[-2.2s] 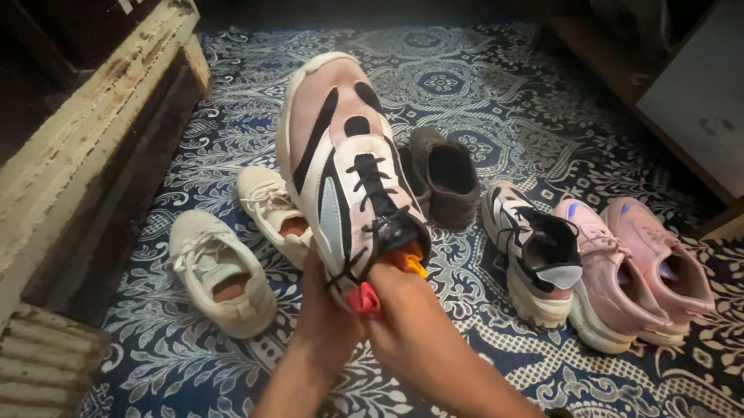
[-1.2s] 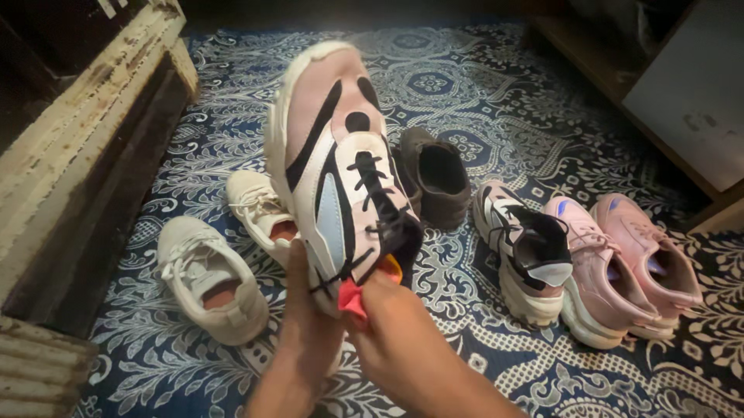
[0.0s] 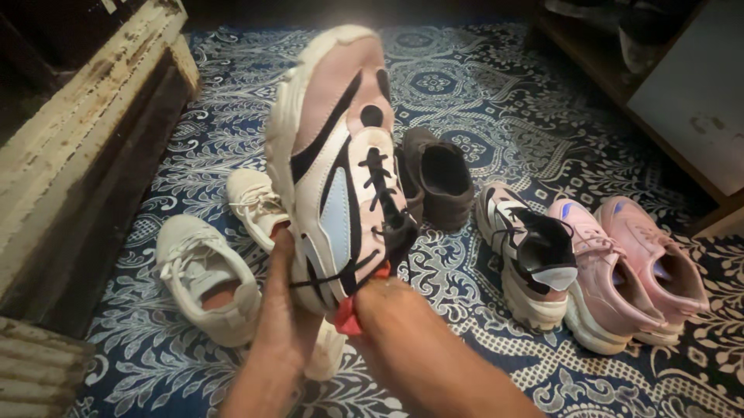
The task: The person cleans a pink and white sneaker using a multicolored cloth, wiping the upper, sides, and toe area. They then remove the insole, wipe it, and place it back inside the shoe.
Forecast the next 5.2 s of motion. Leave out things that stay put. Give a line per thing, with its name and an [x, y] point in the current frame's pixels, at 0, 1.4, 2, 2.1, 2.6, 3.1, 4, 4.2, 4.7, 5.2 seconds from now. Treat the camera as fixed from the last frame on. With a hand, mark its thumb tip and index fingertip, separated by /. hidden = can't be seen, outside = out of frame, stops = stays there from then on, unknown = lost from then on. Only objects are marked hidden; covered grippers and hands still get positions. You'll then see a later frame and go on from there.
pink, white and black sneaker: [341, 172] [353, 180] [379, 189] [387, 195] [357, 181] [379, 186] [362, 177] [359, 177] [352, 175] [316, 155]
yellow and red multicolored cloth: [350, 312] [367, 305] [369, 335] [366, 338] [351, 329] [366, 335] [369, 311] [370, 305] [364, 294] [344, 305]
left hand: [280, 239]/[313, 225] [292, 242]/[347, 233] [297, 249]/[338, 241] [298, 249]/[338, 242] [288, 246]/[336, 236] [301, 246]/[349, 239] [295, 240]/[350, 228] [296, 240]/[350, 230] [291, 242]/[348, 224] [258, 232]/[319, 210]
right hand: [349, 333]/[349, 315] [386, 306]/[381, 290] [367, 335]/[336, 309] [367, 335]/[343, 311] [372, 332]/[353, 324] [371, 334]/[344, 308] [400, 327]/[376, 319] [383, 314]/[379, 307] [358, 302]/[347, 277] [375, 324]/[352, 318]

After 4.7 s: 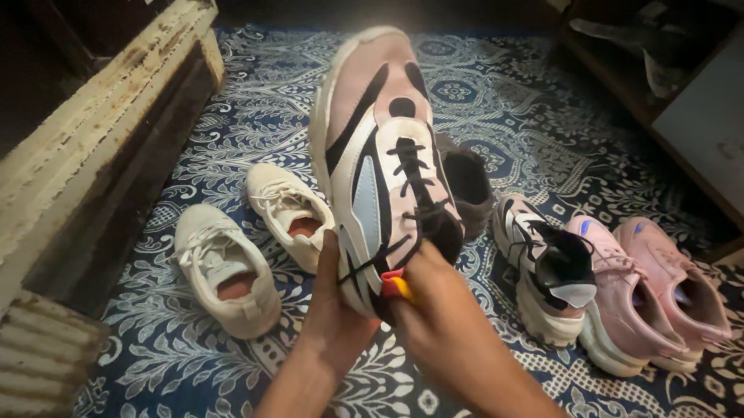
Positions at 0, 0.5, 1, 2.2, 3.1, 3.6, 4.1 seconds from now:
pink, white and black sneaker: [386, 172] [354, 151] [355, 147] [389, 170] [403, 157] [367, 154] [367, 143]
yellow and red multicolored cloth: [396, 286] [377, 295] [369, 264] [395, 276] hidden hidden hidden
left hand: [325, 233]/[377, 219] [296, 220]/[352, 203] [289, 215]/[348, 204] [326, 227]/[387, 221] [355, 240]/[386, 223] [319, 219]/[377, 214] [315, 213]/[373, 202]
right hand: [391, 293]/[381, 268] [406, 316]/[384, 308] [414, 314]/[380, 292] [417, 296]/[404, 279] [417, 300]/[391, 274] [421, 291]/[406, 271] [411, 306]/[377, 274]

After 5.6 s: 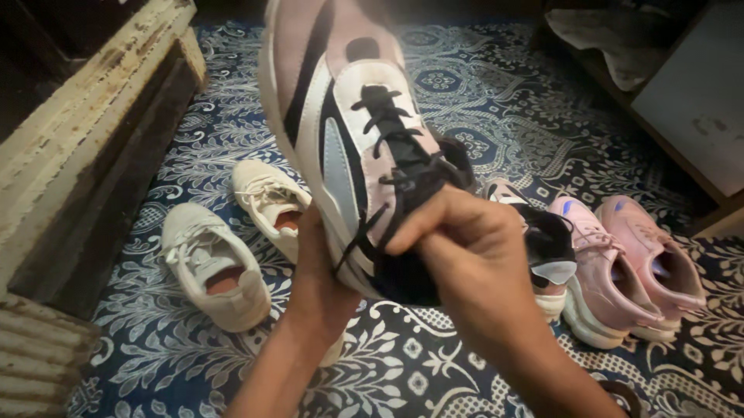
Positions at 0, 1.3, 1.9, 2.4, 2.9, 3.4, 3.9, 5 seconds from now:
pink, white and black sneaker: [363, 134] [408, 157] [431, 168] [415, 166] [449, 196] [437, 185] [453, 200] [400, 147]
left hand: [313, 202]/[363, 184] [369, 217]/[396, 201] [367, 220]/[406, 217] [360, 212]/[398, 212] [380, 233]/[424, 236] [378, 224]/[422, 232] [377, 232]/[425, 240] [349, 202]/[388, 189]
right hand: [415, 239]/[405, 239] [439, 284]/[427, 275] [424, 267]/[401, 241] [440, 278]/[416, 258] [453, 266]/[432, 247] [442, 272]/[421, 255] [449, 277]/[428, 253] [400, 224]/[387, 220]

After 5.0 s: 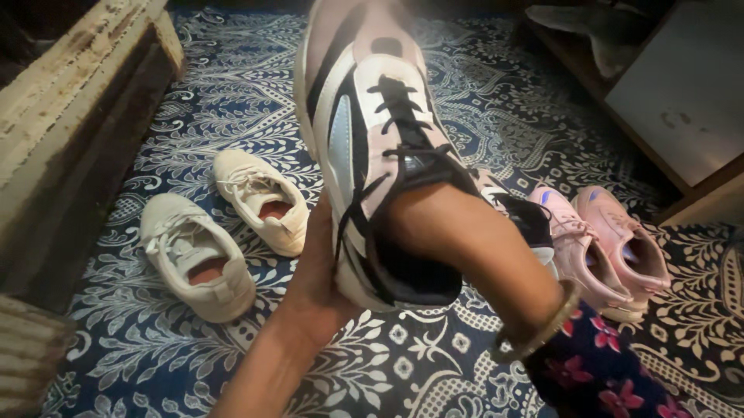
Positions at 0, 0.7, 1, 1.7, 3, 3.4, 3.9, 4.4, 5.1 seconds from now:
pink, white and black sneaker: [384, 134] [400, 138] [359, 126] [357, 147] [383, 159] [391, 199] [353, 197] [394, 200] [385, 207]
left hand: [332, 189]/[372, 177] [339, 189]/[388, 188] [316, 179]/[376, 171] [272, 154]/[362, 144] [368, 165]/[352, 101] [383, 202]/[334, 133] [348, 196]/[313, 127] [365, 199]/[335, 126] [357, 204]/[325, 129]
right hand: [385, 213]/[371, 209] [376, 156]/[362, 146] [364, 205]/[348, 190] [356, 252]/[345, 244] [378, 210]/[357, 188] [397, 261]/[363, 232] [374, 306]/[351, 292] [378, 264]/[344, 235] [355, 309]/[326, 283]

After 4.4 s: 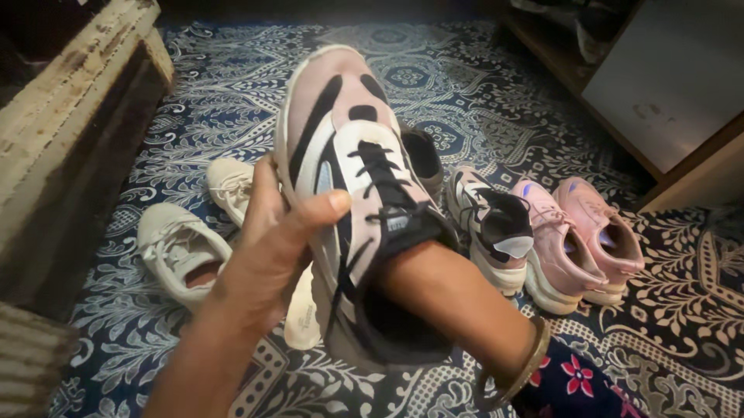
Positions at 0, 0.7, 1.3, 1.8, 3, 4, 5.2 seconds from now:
pink, white and black sneaker: [363, 197] [357, 204] [328, 212] [375, 223] [338, 213] [349, 231] [300, 214]
left hand: [333, 197]/[309, 135] [329, 202]/[301, 138] [308, 204]/[279, 144] [348, 217]/[317, 156] [314, 204]/[285, 150] [318, 212]/[295, 168] [274, 203]/[231, 166]
right hand: [357, 258]/[325, 233] [337, 299]/[311, 279] [333, 297]/[314, 280] [357, 265]/[337, 248] [347, 299]/[330, 286] [345, 298]/[333, 287] [401, 175]/[382, 143]

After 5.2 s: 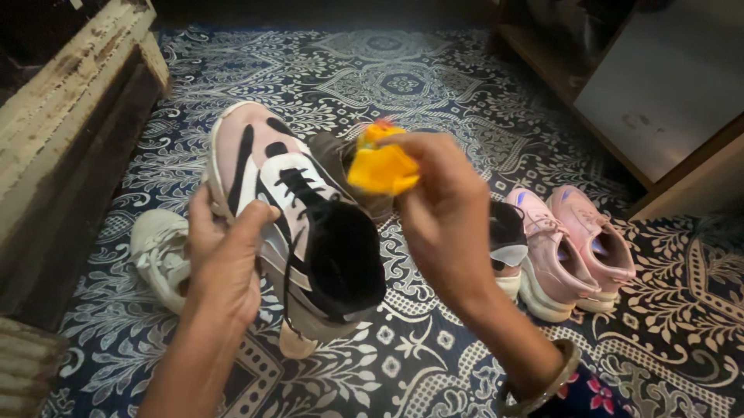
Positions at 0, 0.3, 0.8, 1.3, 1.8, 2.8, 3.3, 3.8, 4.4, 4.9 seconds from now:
pink, white and black sneaker: [296, 221] [316, 236] [322, 233] [345, 270] [323, 262] [344, 275] [353, 270] [327, 254] [332, 248] [320, 254]
yellow and red multicolored cloth: [381, 160] [380, 235] [342, 218] [359, 213] [315, 203] [313, 209] [354, 174] [336, 215] [342, 171] [316, 209]
left hand: [270, 210]/[227, 172] [296, 222]/[259, 176] [316, 232]/[287, 181] [333, 246]/[309, 198] [311, 233]/[290, 189] [337, 248]/[323, 199] [347, 248]/[330, 196] [312, 212]/[301, 182] [310, 207]/[303, 181] [298, 218]/[291, 187]
right hand: [398, 184]/[379, 152] [391, 217]/[373, 198] [350, 235]/[338, 226] [385, 191]/[384, 164] [330, 257]/[308, 198] [335, 251]/[314, 223] [369, 221]/[354, 165] [345, 252]/[328, 243] [361, 226]/[339, 182] [329, 249]/[317, 239]

